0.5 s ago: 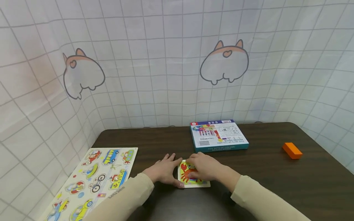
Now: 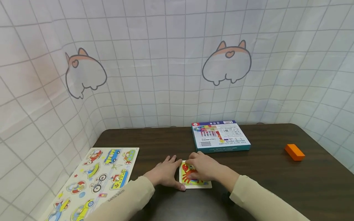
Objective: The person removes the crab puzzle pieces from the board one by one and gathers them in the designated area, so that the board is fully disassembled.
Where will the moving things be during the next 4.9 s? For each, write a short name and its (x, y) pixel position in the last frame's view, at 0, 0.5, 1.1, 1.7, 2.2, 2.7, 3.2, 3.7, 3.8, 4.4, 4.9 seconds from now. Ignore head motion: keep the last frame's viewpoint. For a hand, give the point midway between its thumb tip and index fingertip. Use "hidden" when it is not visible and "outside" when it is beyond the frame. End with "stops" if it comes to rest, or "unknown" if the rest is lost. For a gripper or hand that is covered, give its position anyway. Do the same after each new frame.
puzzle corner piece with red crab claw: (185, 168) (186, 167) (186, 167) (186, 167) (186, 166) (186, 166) (187, 165) (187, 165) (188, 163) (218, 164) (218, 165)
left hand: (183, 172) (183, 171) (183, 171) (183, 171) (184, 168) (184, 168) (185, 176) (190, 186) stops
right hand: (186, 168) (183, 167) (183, 166) (185, 164) (185, 163) (186, 162) (186, 162) (187, 161) (188, 160) (214, 159) (218, 162)

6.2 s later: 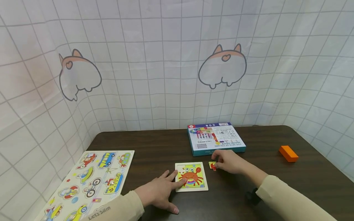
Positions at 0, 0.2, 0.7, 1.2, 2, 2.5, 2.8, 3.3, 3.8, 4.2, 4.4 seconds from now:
puzzle edge piece with crab eyes: (190, 169) (190, 169) (188, 168) (188, 167) (190, 167) (191, 163) (201, 158) (225, 162) (226, 165) stops
right hand: (211, 161) (202, 163) (185, 168) (184, 169) (186, 165) (189, 161) (198, 155) (222, 158) (223, 161) (224, 161) (226, 163)

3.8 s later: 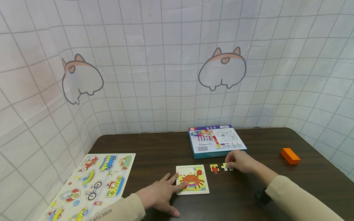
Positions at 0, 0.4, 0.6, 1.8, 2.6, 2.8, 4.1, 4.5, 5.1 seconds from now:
puzzle corner piece with round crab claw: (199, 171) (199, 171) (199, 171) (199, 171) (198, 170) (197, 169) (244, 164) (244, 166) (243, 167)
right hand: (224, 163) (225, 163) (227, 165) (218, 163) (195, 169) (194, 168) (240, 160) (240, 161) (242, 165)

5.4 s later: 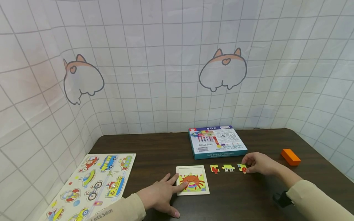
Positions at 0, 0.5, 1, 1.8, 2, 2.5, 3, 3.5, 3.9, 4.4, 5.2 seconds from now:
yellow puzzle edge piece with crab legs: (184, 179) (184, 179) (184, 179) (184, 179) (184, 179) (184, 179) (185, 179) (184, 178) (185, 177) (207, 169) (218, 181)
right hand: (242, 166) (241, 166) (241, 165) (202, 172) (190, 175) (186, 177) (186, 177) (185, 175) (185, 173) (206, 166) (217, 175)

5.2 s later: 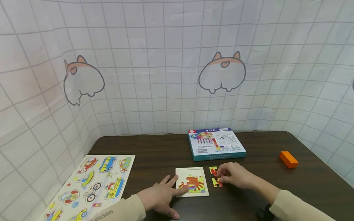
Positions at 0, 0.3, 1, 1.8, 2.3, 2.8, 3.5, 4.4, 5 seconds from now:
puzzle piece with orange crab body: (192, 180) (192, 180) (192, 180) (192, 180) (192, 180) (190, 180) (190, 180) (205, 173) (233, 179)
right hand: (216, 177) (218, 179) (217, 180) (218, 180) (205, 174) (190, 178) (189, 176) (205, 169) (231, 174)

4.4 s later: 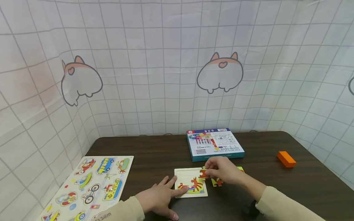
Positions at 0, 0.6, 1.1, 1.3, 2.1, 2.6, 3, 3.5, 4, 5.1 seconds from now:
puzzle piece with orange crab body: (204, 174) (232, 179) (230, 181) (229, 181) (229, 181) (229, 181) stops
puzzle edge piece with red crab legs: (197, 181) (197, 181) (197, 181) (197, 181) (197, 181) (197, 181) (197, 181) (197, 181) (197, 181) (212, 172)
right hand: (203, 170) (229, 174) (230, 176) (230, 178) (229, 179) (229, 178) (218, 174) (194, 179) (194, 179) (211, 171)

